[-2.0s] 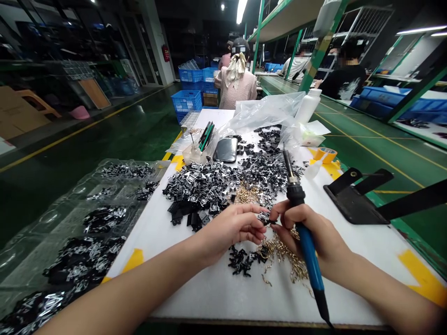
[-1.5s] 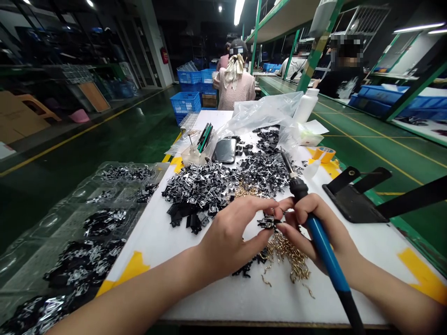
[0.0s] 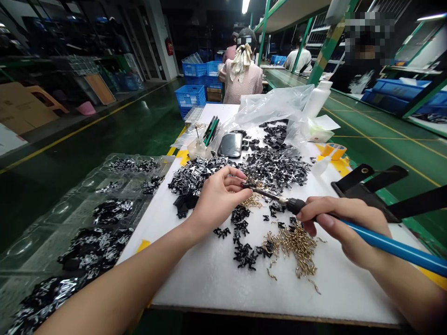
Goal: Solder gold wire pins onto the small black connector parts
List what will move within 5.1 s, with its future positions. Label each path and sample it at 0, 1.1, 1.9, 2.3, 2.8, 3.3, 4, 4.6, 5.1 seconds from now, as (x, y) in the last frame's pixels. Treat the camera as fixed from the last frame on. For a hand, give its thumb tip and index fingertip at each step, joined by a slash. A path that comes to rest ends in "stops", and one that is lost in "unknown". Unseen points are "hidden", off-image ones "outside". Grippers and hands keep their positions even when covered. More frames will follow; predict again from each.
blue-handled soldering iron: (349, 228) (353, 206) (319, 222) (299, 228) (282, 251) (315, 215) (310, 212) (311, 211) (303, 217)
small black and silver connector part: (244, 185) (258, 194) (274, 210) (237, 169) (215, 160) (259, 196) (268, 213) stops
left hand: (254, 191)/(245, 182) (252, 199)/(250, 202) (277, 222)/(282, 205) (239, 168)/(237, 165) (215, 159)/(215, 157) (265, 197)/(263, 192) (277, 220)/(270, 213) (278, 217)/(274, 214) (278, 216)/(273, 217)
right hand: (317, 216)/(302, 224) (327, 194)/(305, 192) (287, 213)/(299, 212) (280, 221)/(276, 223) (272, 251)/(272, 254) (285, 220)/(300, 212) (280, 215)/(294, 210) (281, 213)/(295, 207) (280, 216)/(289, 211)

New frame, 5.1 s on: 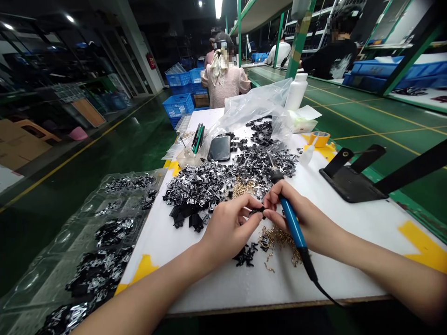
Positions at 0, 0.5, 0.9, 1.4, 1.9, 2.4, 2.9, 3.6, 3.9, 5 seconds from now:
blue-handled soldering iron: (288, 209) (291, 203) (303, 207) (299, 208) (297, 206) (325, 207) stops
small black and silver connector part: (258, 211) (261, 211) (265, 211) (262, 213) (260, 213) (228, 183) (230, 184) (230, 184) (233, 187) (233, 187)
left hand: (265, 213)/(263, 214) (267, 215)/(264, 213) (266, 210)/(265, 207) (263, 206)/(265, 202) (265, 219)/(264, 210) (234, 185)/(214, 187) (233, 187)/(212, 190) (235, 187)/(210, 192) (238, 192)/(214, 195) (237, 191)/(212, 197)
right hand: (268, 212)/(275, 206) (268, 212)/(277, 203) (277, 210)/(288, 204) (273, 213)/(286, 206) (268, 214)/(281, 202) (300, 201)/(287, 203) (295, 202)/(284, 209) stops

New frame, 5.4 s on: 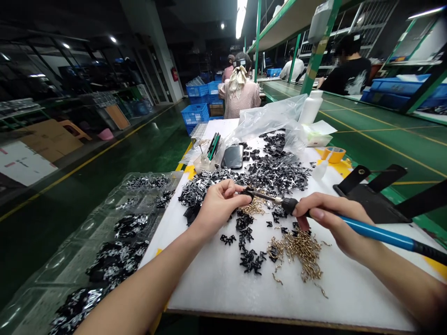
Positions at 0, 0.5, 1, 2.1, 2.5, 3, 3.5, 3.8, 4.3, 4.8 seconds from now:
blue-handled soldering iron: (335, 220) (358, 197) (350, 203) (355, 202) (322, 200) (313, 209) (294, 215) (282, 217) (280, 219) (279, 219)
small black and silver connector part: (247, 194) (180, 209) hidden hidden hidden (181, 220) stops
left hand: (249, 195)/(226, 196) (181, 213)/(186, 209) (187, 227)/(188, 215) (196, 224)/(193, 218) (203, 211)/(199, 206) (267, 204)/(264, 198) (248, 184)/(251, 178) (245, 183)/(250, 179) (243, 179)/(246, 175) (250, 184)/(252, 181)
right hand: (309, 209)/(298, 218) (328, 183)/(314, 184) (321, 189)/(308, 191) (323, 186)/(311, 190) (298, 192)/(308, 198) (292, 212)/(298, 206) (276, 210)/(284, 209) (272, 212)/(274, 214) (269, 212)/(272, 215) (275, 212)/(272, 216)

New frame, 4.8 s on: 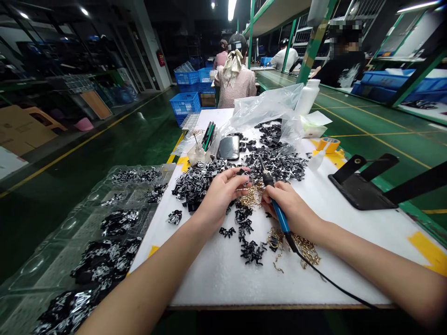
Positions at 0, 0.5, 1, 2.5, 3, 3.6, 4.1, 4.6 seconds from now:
blue-handled soldering iron: (278, 210) (296, 200) (311, 200) (311, 204) (315, 202) (321, 206) (323, 204) (324, 202)
small black and silver connector part: (244, 176) (252, 182) (271, 201) (273, 202) (275, 204) (280, 201) stops
left hand: (250, 176)/(251, 172) (259, 186)/(259, 178) (275, 202)/(275, 196) (274, 189)/(275, 201) (276, 194)/(271, 202) (276, 196)/(277, 199) (278, 198)/(279, 201) (280, 203)/(277, 203)
right hand: (274, 204)/(272, 207) (276, 198)/(286, 196) (285, 200)/(298, 198) (284, 204)/(297, 201) (286, 202)/(297, 198) (290, 200)/(305, 202) (290, 201)/(306, 198) (290, 203)/(307, 198)

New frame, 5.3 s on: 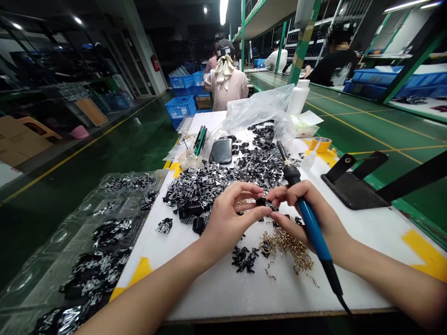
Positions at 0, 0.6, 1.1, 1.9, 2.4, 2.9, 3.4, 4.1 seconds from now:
blue-handled soldering iron: (307, 211) (309, 215) (302, 223) (323, 213) (322, 215) (326, 214) (314, 200) (307, 202)
small black and silver connector part: (264, 202) (267, 205) (268, 210) (238, 183) (236, 182) (237, 183) (261, 207) (268, 206)
left hand: (271, 212)/(263, 196) (266, 215)/(267, 203) (269, 214)/(268, 209) (242, 184)/(239, 177) (243, 187)/(239, 177) (243, 188)/(241, 178) (255, 210)/(267, 206) (271, 211)/(266, 206)
right hand: (276, 214)/(293, 209) (280, 212)/(293, 210) (283, 217)/(291, 223) (299, 206)/(286, 206) (295, 208)/(284, 215) (298, 205)/(287, 215) (284, 196)/(292, 199) (273, 211)/(288, 200)

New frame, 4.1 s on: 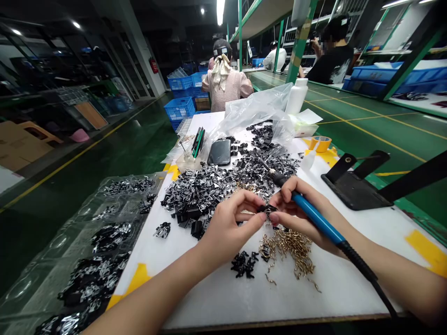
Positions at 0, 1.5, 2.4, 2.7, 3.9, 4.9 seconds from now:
blue-handled soldering iron: (306, 206) (301, 219) (305, 213) (306, 211) (305, 211) (308, 204)
left hand: (269, 215)/(264, 209) (269, 218)/(268, 210) (268, 216)/(266, 213) (268, 212)/(264, 209) (265, 212)/(267, 198) (271, 216)/(267, 204)
right hand: (271, 215)/(287, 203) (274, 220)/(288, 218) (274, 213)/(291, 212) (273, 214)/(291, 212) (276, 211)/(292, 211) (278, 210)/(295, 203)

